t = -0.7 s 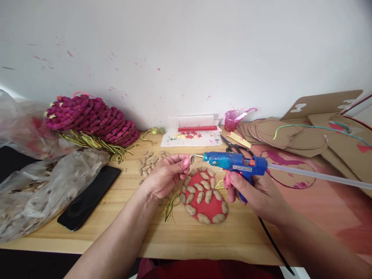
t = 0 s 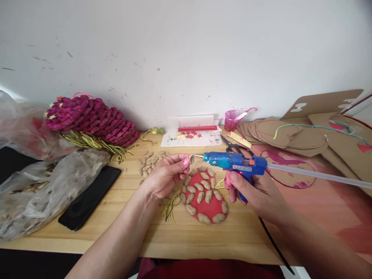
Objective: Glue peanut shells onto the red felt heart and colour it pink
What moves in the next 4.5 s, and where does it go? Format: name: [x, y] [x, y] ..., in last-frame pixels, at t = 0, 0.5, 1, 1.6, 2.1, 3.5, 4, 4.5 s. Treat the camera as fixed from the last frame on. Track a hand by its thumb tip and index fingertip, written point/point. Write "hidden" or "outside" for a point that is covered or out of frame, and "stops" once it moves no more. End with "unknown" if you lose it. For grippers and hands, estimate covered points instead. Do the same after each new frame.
blue hot glue gun: [238, 164] [237, 164] [235, 166] [233, 169] [234, 168] [231, 160] stops
left hand: [193, 161]/[191, 161] [192, 161]/[190, 160] [190, 159]/[186, 159] [191, 159]/[187, 159] [189, 160]/[187, 160] [192, 178]/[195, 179] stops
right hand: [227, 171]/[230, 187] [228, 172]/[228, 184] [226, 176]/[228, 188] [222, 178]/[227, 189] [224, 178]/[229, 190] [218, 164]/[217, 174] stops

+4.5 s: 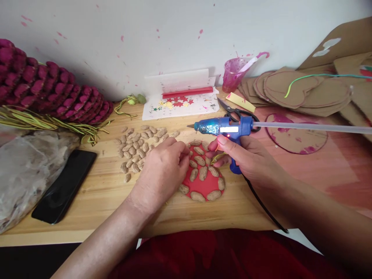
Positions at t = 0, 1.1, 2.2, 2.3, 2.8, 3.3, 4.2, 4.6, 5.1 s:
blue hot glue gun: [231, 129] [230, 128] [229, 128] [230, 129] [227, 129] [229, 128] [248, 117] stops
left hand: [184, 155]/[188, 157] [185, 156]/[188, 159] [187, 152]/[186, 153] [187, 152]/[186, 154] [185, 153]/[187, 155] [185, 153]/[187, 155] [187, 150]/[185, 156] [180, 177]/[201, 147] [180, 160]/[184, 157]
right hand: [214, 136]/[211, 148] [214, 137]/[211, 148] [214, 136]/[213, 147] [214, 136]/[212, 146] [211, 137]/[210, 146] [212, 136]/[213, 146] [228, 122]/[225, 132] [231, 120]/[227, 128] [231, 121]/[227, 132]

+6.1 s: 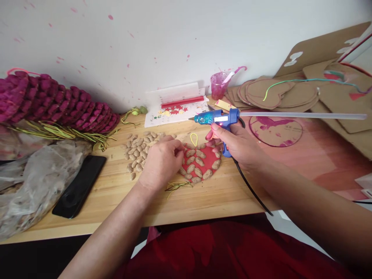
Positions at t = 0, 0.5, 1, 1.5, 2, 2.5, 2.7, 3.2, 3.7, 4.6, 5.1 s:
blue hot glue gun: [221, 119] [220, 122] [213, 136] stops
right hand: [209, 124]/[210, 135] [209, 131]/[216, 144] [208, 148]/[219, 156] [205, 152]/[224, 159] [205, 151]/[224, 160] [205, 151]/[222, 159] [205, 151]/[222, 159] [204, 149]/[224, 157] [204, 148]/[224, 158] [205, 150]/[226, 159] [205, 147]/[224, 157]

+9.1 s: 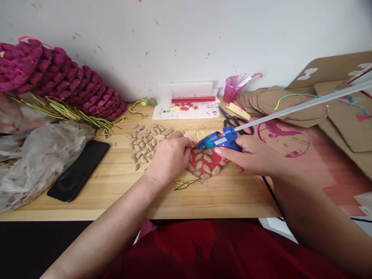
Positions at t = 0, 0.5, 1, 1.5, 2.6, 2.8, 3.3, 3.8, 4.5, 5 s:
blue hot glue gun: [221, 139] [222, 138] [222, 137] [222, 140] [236, 121] [239, 120] stops
right hand: [214, 148]/[232, 158] [215, 150]/[233, 158] [214, 148]/[233, 156] [215, 150]/[233, 160] [225, 124]/[221, 137] [227, 121]/[221, 135] [226, 119]/[220, 135] [228, 117]/[223, 134] stops

